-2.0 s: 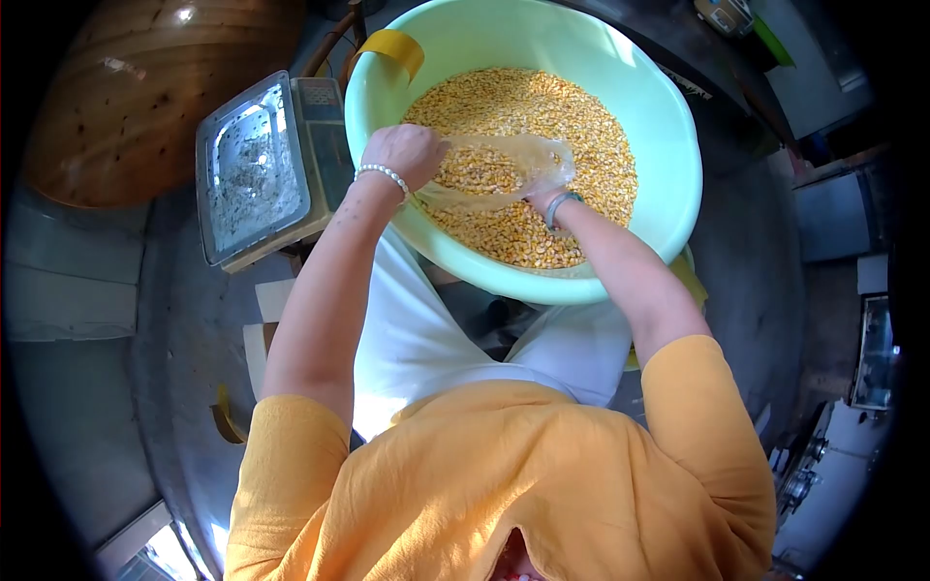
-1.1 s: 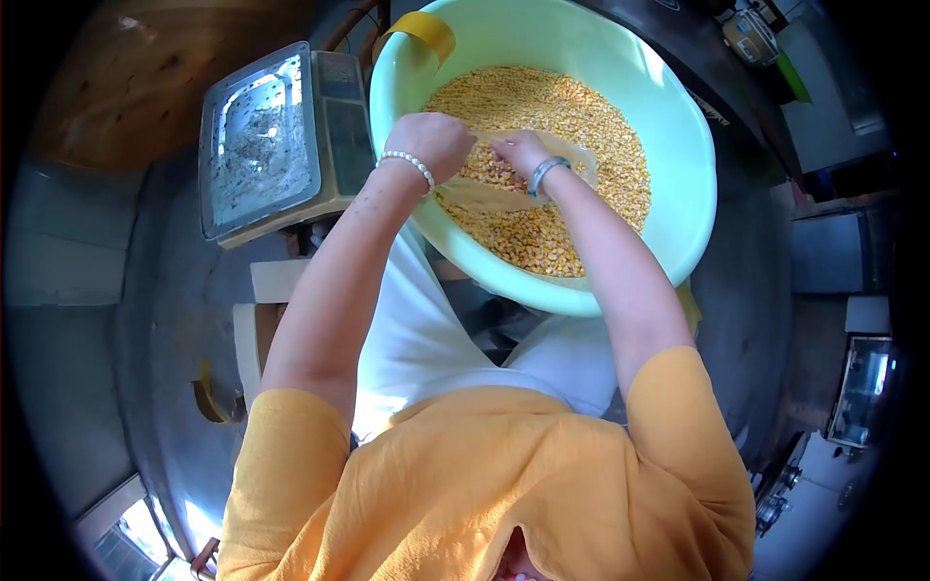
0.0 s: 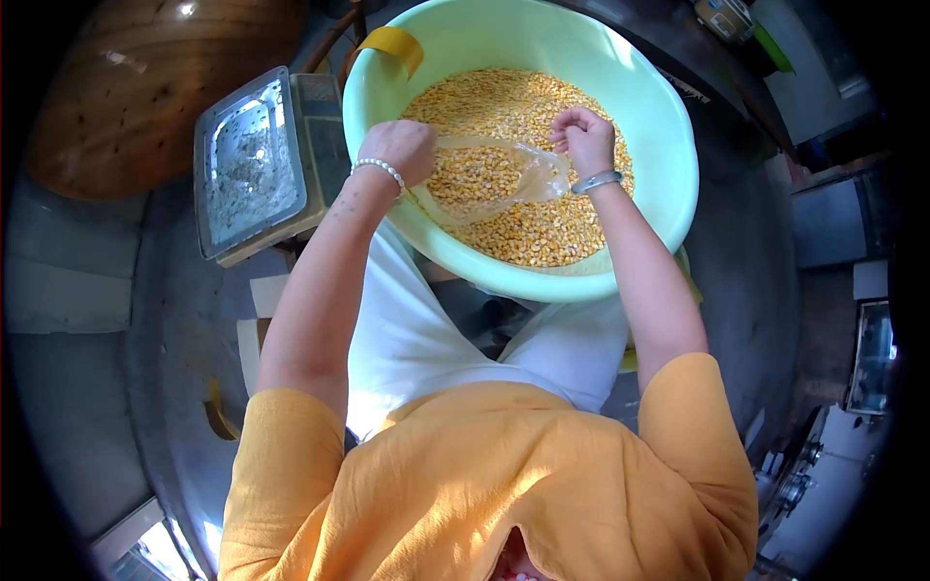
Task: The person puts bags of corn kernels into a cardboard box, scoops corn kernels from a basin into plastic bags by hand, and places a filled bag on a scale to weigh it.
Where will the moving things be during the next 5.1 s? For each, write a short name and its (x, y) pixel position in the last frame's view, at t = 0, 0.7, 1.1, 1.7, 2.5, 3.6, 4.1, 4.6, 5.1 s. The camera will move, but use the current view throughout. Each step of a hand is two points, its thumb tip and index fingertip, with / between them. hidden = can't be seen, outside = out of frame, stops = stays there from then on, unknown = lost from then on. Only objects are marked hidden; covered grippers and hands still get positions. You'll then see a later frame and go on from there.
clear plastic bag of corn kernels: (484, 177) (483, 177) (484, 177) (483, 175) (463, 177) (481, 174) (480, 173) (476, 173) (466, 172)
right hand: (568, 130)/(553, 120) (519, 200)/(526, 200) (520, 187)/(523, 188) (552, 176)/(560, 178) (463, 146)/(464, 156) (518, 205)/(523, 199) (524, 216)/(528, 211) (536, 170)/(545, 176) (513, 139)/(517, 153)

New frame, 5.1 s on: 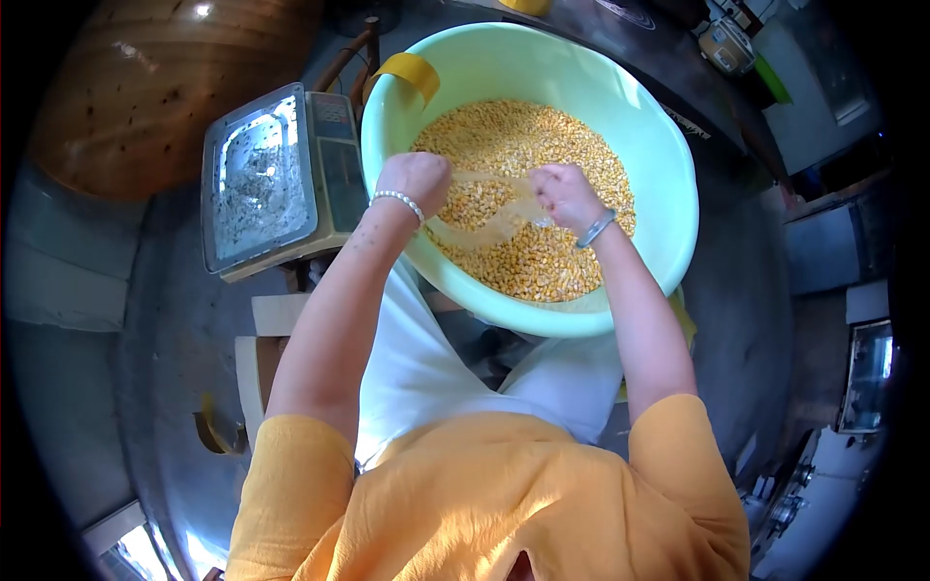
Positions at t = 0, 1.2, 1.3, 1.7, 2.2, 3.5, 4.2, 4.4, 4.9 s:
clear plastic bag of corn kernels: (480, 208) (490, 208) (501, 207) (500, 207) (500, 207) (489, 198) (497, 211) stops
right hand: (526, 178)/(530, 191) (550, 201)/(534, 195) (580, 179)/(569, 171) (552, 256)/(560, 252) (546, 237)/(558, 238) (509, 172)/(509, 178) (567, 188)/(548, 182) (585, 193)/(575, 188) (542, 253)/(553, 251)

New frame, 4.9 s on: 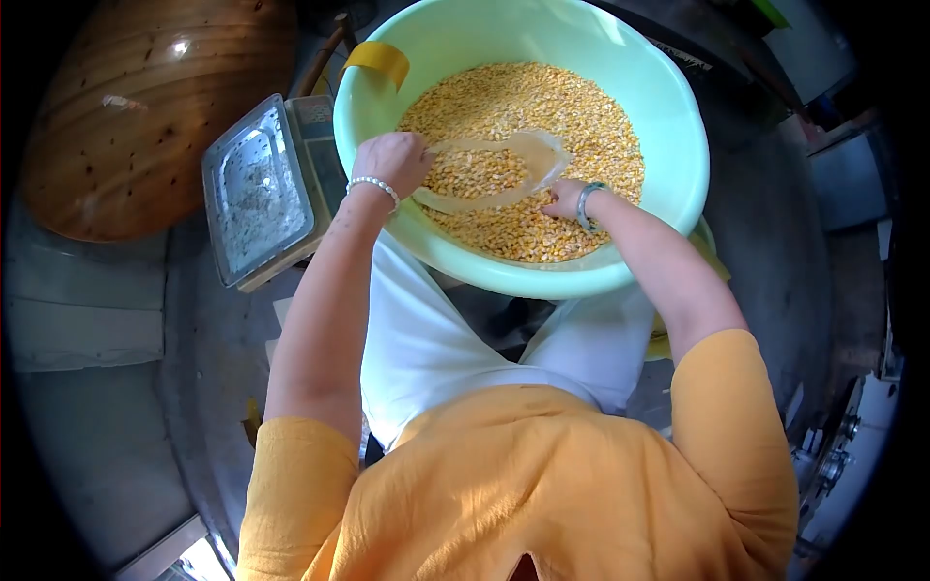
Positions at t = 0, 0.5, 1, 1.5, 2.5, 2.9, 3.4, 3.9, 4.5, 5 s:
clear plastic bag of corn kernels: (485, 171) (486, 172) (474, 172) (463, 176) (482, 168) (484, 167) (484, 168) (480, 169) (460, 180) (471, 166)
right hand: (545, 212)/(559, 208) (545, 209)/(553, 211) (525, 151)/(534, 169) (453, 155)/(467, 159) (582, 126)/(570, 120) (534, 193)/(541, 189) (534, 207)/(546, 202) (559, 190)/(569, 189) (438, 154)/(449, 158) (474, 178)/(447, 175)

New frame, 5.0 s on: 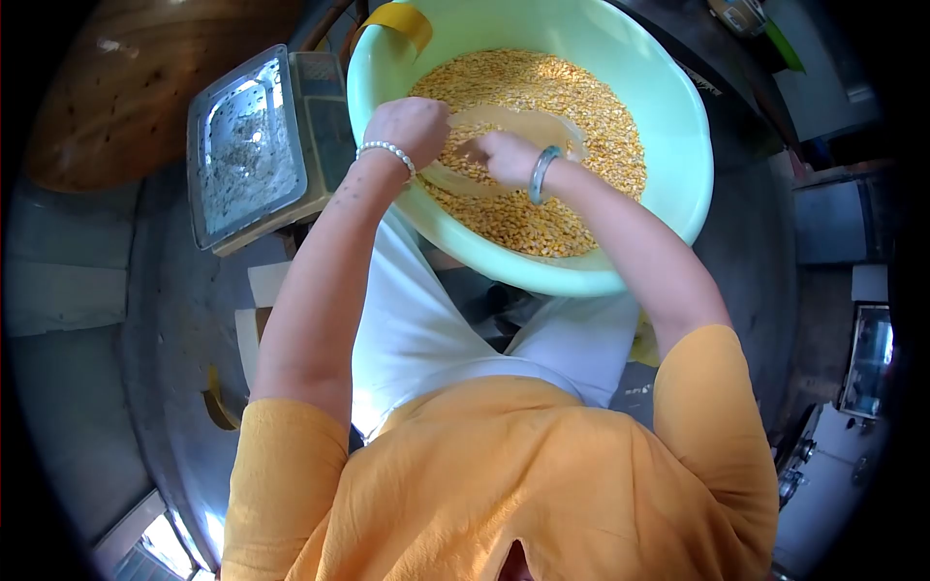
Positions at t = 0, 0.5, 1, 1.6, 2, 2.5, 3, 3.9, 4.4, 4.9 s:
right hand: (489, 162)/(460, 155) (593, 107)/(582, 97) (538, 184)/(544, 180) (544, 191)/(545, 192) (534, 192)/(543, 192) (532, 209)/(530, 204) (539, 198)/(550, 193) (561, 177)/(564, 177) (502, 128)/(519, 148) (488, 120)/(490, 122)

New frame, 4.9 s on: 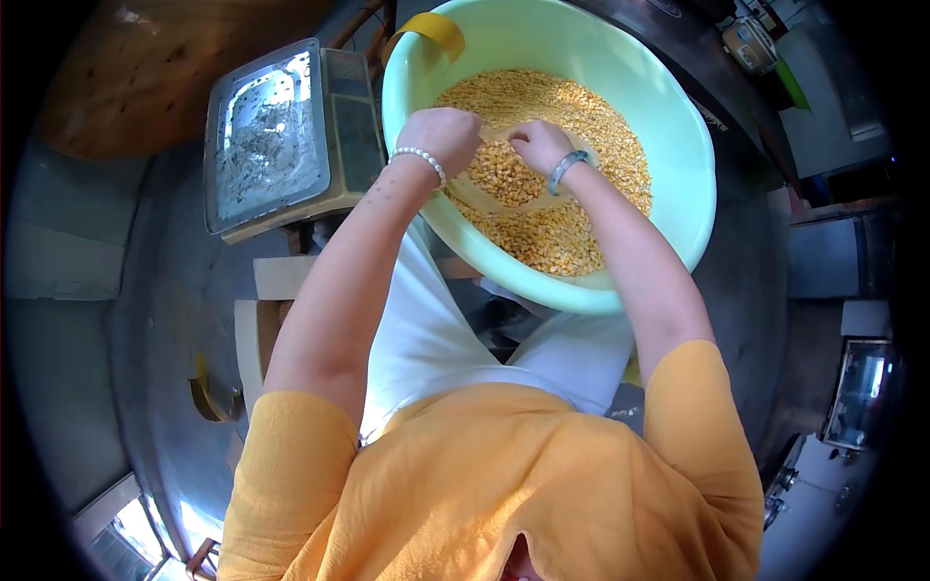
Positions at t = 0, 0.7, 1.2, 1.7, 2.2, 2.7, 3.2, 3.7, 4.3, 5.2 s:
clear plastic bag of corn kernels: (509, 171) (497, 177) (516, 168) (523, 98) (247, 109) (228, 123) (242, 129) (245, 119) (258, 126) (253, 134)
left hand: (475, 137)/(463, 140) (464, 154)/(454, 155) (492, 137)/(472, 146) (446, 20)/(450, 58) (200, 108)/(216, 124) (194, 146)/(194, 147) (235, 155)/(234, 153) (261, 134)/(268, 130) (274, 125)/(276, 117) (252, 165)/(255, 163)
right hand: (513, 138)/(513, 141) (534, 157)/(538, 154) (565, 134)/(556, 137) outside/(565, 3) (260, 20)/(257, 34) (238, 52)/(230, 42) (265, 89)/(243, 88) (271, 85)/(254, 82) (280, 70)/(255, 75) (502, 112)/(477, 103)

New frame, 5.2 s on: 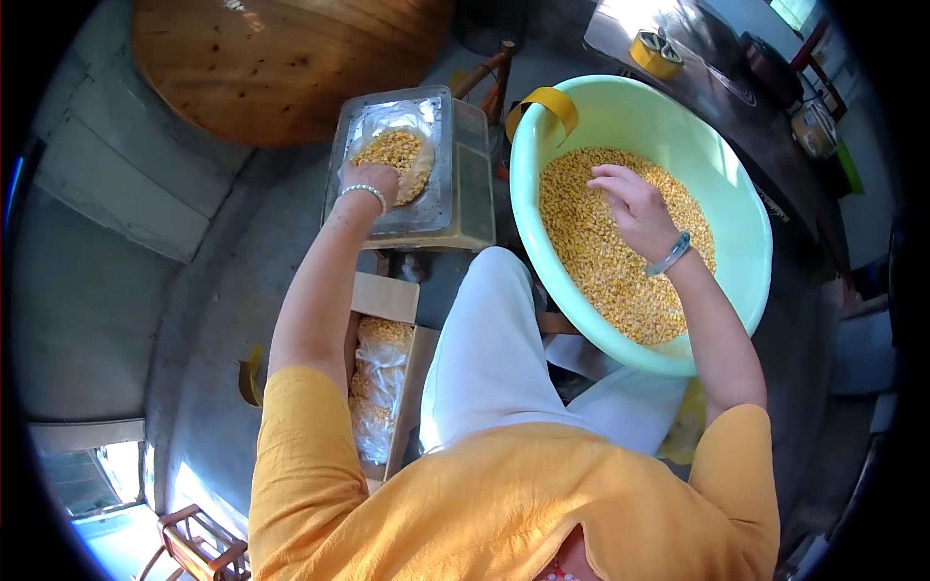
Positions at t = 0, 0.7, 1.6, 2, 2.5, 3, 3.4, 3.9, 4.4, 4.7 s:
clear plastic bag of corn kernels: (392, 160) (411, 183) stops
left hand: (384, 187)/(385, 185) (621, 288)/(620, 281) (617, 296)/(604, 290) stops
right hand: (614, 195)/(597, 184) (649, 242)/(641, 229) (637, 243)/(629, 236) (634, 245)/(627, 239) (631, 246)/(623, 240) (629, 247)/(622, 241) (627, 250)/(619, 243) stops

